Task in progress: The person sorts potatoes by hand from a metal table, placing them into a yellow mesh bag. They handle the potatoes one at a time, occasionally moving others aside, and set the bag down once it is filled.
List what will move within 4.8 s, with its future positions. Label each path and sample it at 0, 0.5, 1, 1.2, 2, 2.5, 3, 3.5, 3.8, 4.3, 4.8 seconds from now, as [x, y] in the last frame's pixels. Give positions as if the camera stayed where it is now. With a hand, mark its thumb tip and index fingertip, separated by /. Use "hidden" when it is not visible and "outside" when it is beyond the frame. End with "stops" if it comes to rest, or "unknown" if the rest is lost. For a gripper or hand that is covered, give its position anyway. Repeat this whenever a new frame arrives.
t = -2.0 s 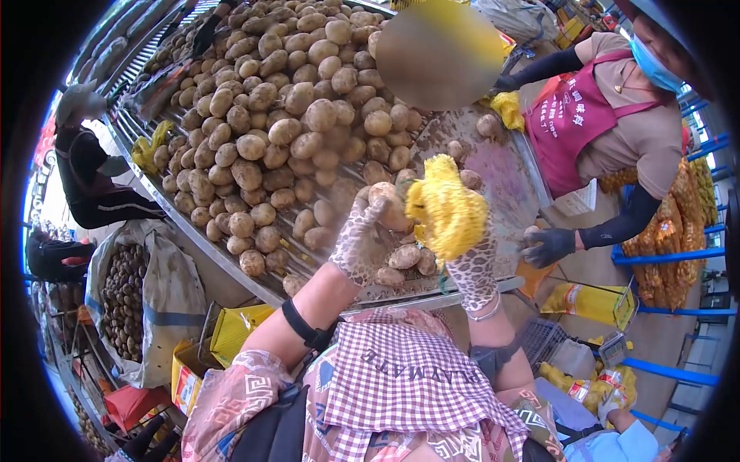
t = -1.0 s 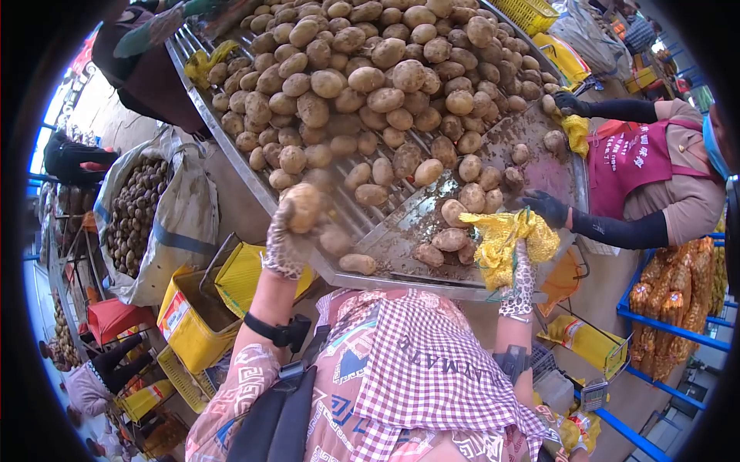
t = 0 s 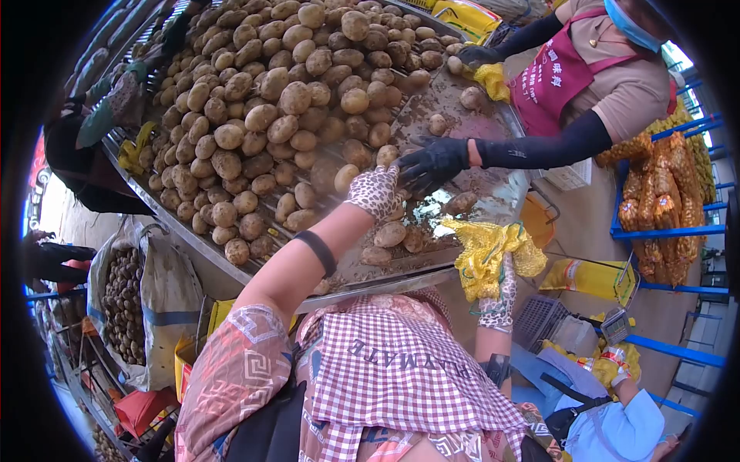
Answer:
yellow mesh bag: [493, 252] [474, 250] [469, 225] [406, 190] [495, 242] [484, 245] [449, 209] [441, 202] [442, 202] [461, 211] [442, 191]
pale oval potato: [347, 179] [356, 183] [370, 189] hidden hidden hidden hidden hidden hidden hidden hidden
small tan potato: hidden hidden hidden hidden hidden hidden [216, 309] [232, 252] hidden hidden hidden
oblong tan potato: [398, 206] [398, 206] [398, 206] [398, 206] [398, 206] [398, 206] [398, 206] [398, 206] [398, 206] [398, 206] [381, 199]
left hand: [397, 194]/[398, 171] [353, 187]/[359, 163] [351, 171]/[378, 163] [360, 173]/[394, 177] [370, 202]/[379, 180] [382, 199]/[381, 185] [205, 295]/[218, 290] [246, 269]/[244, 257] [399, 230]/[403, 197] [391, 198]/[389, 188] [368, 174]/[394, 178]
right hand: [508, 252]/[497, 241] [490, 248]/[480, 239] [470, 223]/[477, 213] [410, 209]/[425, 178] [498, 237]/[501, 231] [488, 240]/[493, 235] [449, 205]/[456, 195] [433, 200]/[445, 191] [444, 196]/[445, 193] [465, 204]/[465, 202] [453, 179]/[442, 175]

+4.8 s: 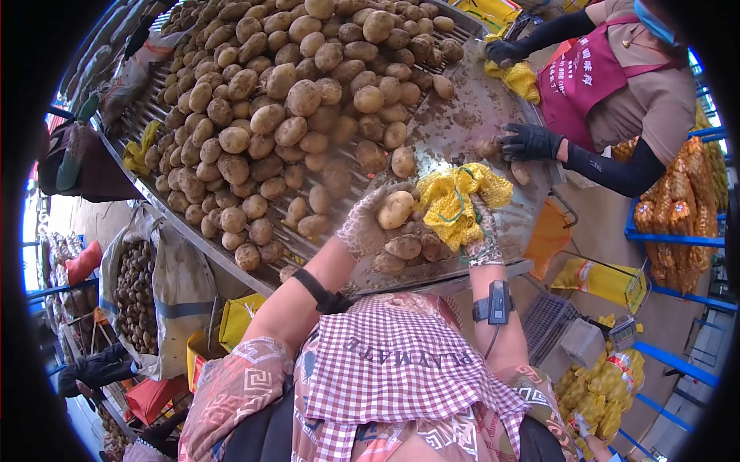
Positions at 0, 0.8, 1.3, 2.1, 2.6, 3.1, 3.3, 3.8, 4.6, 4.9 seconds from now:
yellow mesh bag: [460, 201] [369, 215] [371, 226] [413, 237] [435, 242] [372, 185] [378, 202] [382, 226] [436, 244] [440, 246]
oblong tan potato: [395, 209] [334, 241] [297, 261] hidden hidden hidden hidden hidden hidden hidden
large oval potato: hidden hidden hidden hidden [298, 139] [333, 198] [328, 233] [230, 319] hidden hidden
left hand: [383, 185]/[410, 187] [334, 188]/[366, 190] [277, 235]/[303, 239] [284, 183]/[268, 154] [300, 150]/[296, 127] [310, 180]/[344, 175] [313, 205]/[340, 202] [216, 314]/[229, 295] [390, 184]/[389, 150] [379, 203]/[381, 177]
right hand: [472, 189]/[461, 182] [379, 221]/[392, 194] [372, 240]/[378, 217] [410, 241]/[423, 221] [438, 242]/[444, 231] [367, 213]/[375, 181] [374, 218]/[380, 193] [382, 240]/[387, 213] [421, 254]/[433, 230] [431, 252]/[446, 231]

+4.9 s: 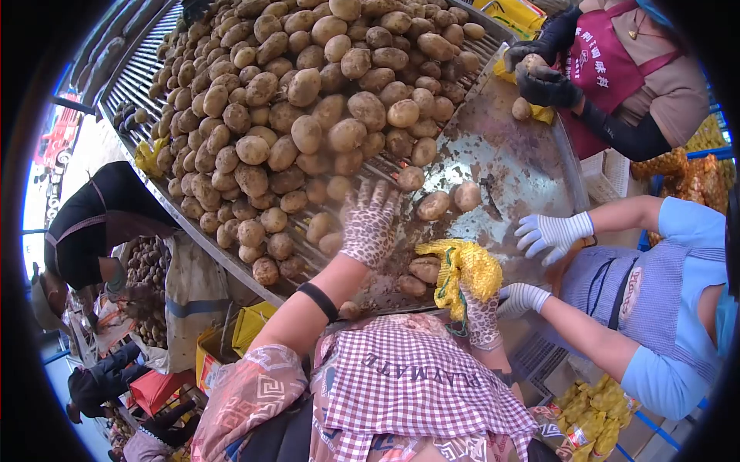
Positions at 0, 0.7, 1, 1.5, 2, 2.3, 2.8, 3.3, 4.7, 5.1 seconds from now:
yellow mesh bag: [465, 273] [417, 224] [453, 208] [423, 210] [441, 194] [399, 216] [393, 217] [387, 203] [440, 232] [437, 243]
large muddy potato: hidden hidden [387, 237] [378, 255] [349, 245] [359, 256] [343, 250] [345, 263] hidden hidden
left hand: [406, 226]/[409, 198] [377, 224]/[403, 214] [363, 226]/[396, 215] [364, 259]/[382, 227] [321, 234]/[363, 230] [335, 241]/[372, 234] [320, 238]/[352, 224] [321, 242]/[356, 231] [237, 281]/[211, 269] [321, 151]/[304, 111]
right hand: [456, 278]/[471, 257] [420, 247]/[441, 214] [453, 203]/[451, 194] [412, 211]/[416, 195] [409, 270]/[408, 229] [393, 234]/[400, 209] [389, 232]/[394, 207] [386, 216]/[392, 190] [435, 237]/[452, 219] [425, 255]/[445, 229]

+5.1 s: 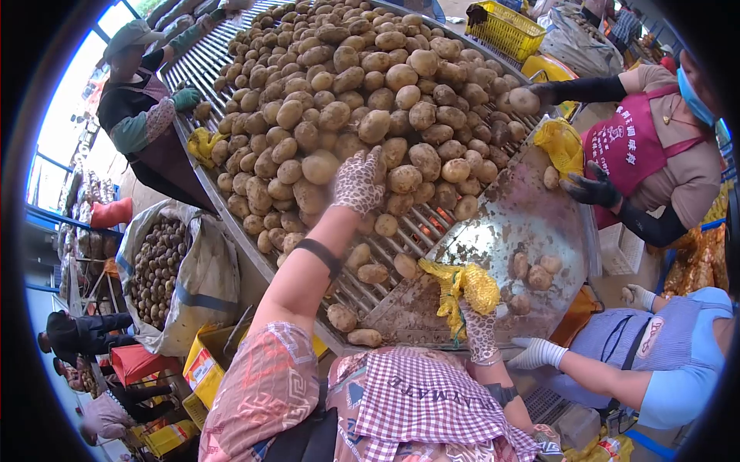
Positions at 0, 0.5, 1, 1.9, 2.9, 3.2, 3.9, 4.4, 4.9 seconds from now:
yellow mesh bag: [465, 290] [405, 247] [524, 266] [461, 280] [451, 292] [469, 277] [370, 279] [372, 279] [386, 267]
brown oval potato: hidden hidden [446, 266] [369, 316] hidden hidden hidden hidden hidden
round tan potato: hidden hidden hidden [436, 268] [389, 300] [357, 304] hidden hidden [380, 302]
left hand: [382, 187]/[375, 148] [398, 230]/[423, 228] [463, 250]/[465, 238] [372, 294]/[388, 267] [363, 331]/[374, 292] [356, 326]/[367, 283] [388, 303]/[374, 266] [390, 303]/[383, 269] [392, 318]/[378, 270]
right hand: [453, 299]/[474, 279] [414, 274]/[428, 240] [525, 261]/[530, 259] [465, 297]/[462, 288] [456, 270]/[454, 256] [468, 268]/[467, 254] [372, 297]/[378, 258] [374, 300]/[382, 262] [383, 286]/[389, 257]

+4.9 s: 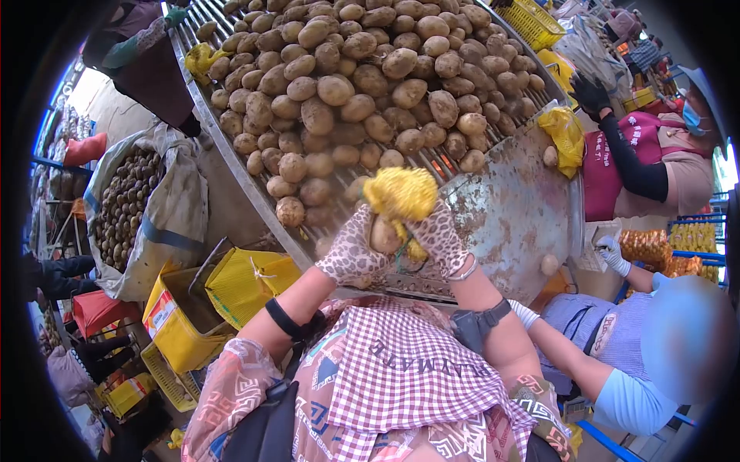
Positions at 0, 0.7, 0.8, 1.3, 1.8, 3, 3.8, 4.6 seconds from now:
yellow mesh bag: [400, 196] [444, 232] [449, 237] [448, 241] [464, 262] [474, 225] [434, 205] [409, 206]
round tan potato: [386, 234] [245, 280] [248, 276] hidden hidden hidden hidden hidden
round dirt-speckled potato: [290, 211] [290, 211] [290, 211] [328, 220] [400, 223] [436, 239] [411, 231] hidden
left hand: [399, 252]/[387, 200] [234, 267]/[237, 264] [228, 257]/[219, 251] [397, 219]/[400, 191] [340, 207]/[323, 181] [438, 252]/[446, 221] [426, 243]/[427, 207] [391, 187]/[418, 198]
right hand: [395, 216]/[405, 186] [460, 240]/[461, 232] [473, 268]/[469, 263] [473, 275]/[459, 278] [470, 257]/[466, 256] [471, 214]/[470, 210] [427, 219]/[442, 195] [407, 222]/[422, 189]

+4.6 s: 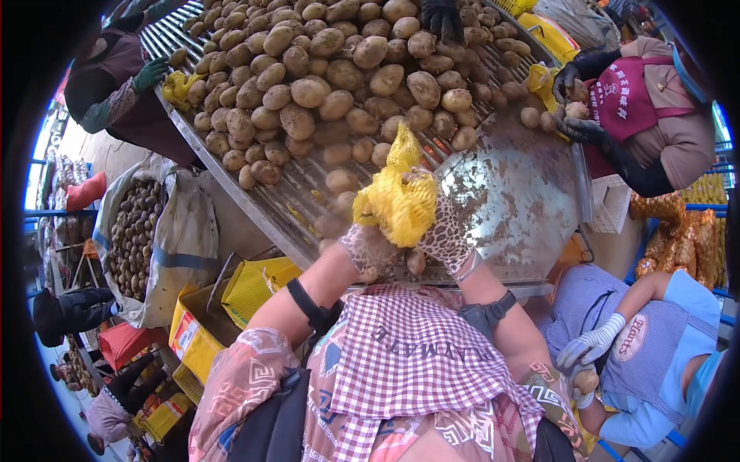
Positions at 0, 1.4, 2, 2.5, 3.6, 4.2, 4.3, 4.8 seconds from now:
yellow mesh bag: [398, 198] [485, 227] [503, 224] [452, 183] [449, 208] [505, 241] [509, 247] [516, 261]
lumpy brown potato: hidden [380, 216] [397, 198] [394, 217] hidden hidden hidden hidden
left hand: [378, 180]/[408, 187] [321, 256]/[305, 216] [376, 181]/[404, 185] [372, 194]/[412, 201] [145, 312]/[147, 301] [379, 280]/[378, 249] [394, 269]/[395, 234] [456, 241]/[464, 218]
right hand: [399, 214]/[409, 178] [493, 219]/[488, 217] [509, 214]/[502, 210] [462, 167]/[446, 165] [425, 186]/[409, 191] [522, 231]/[505, 224] [525, 239]/[509, 231] [528, 257]/[514, 247]

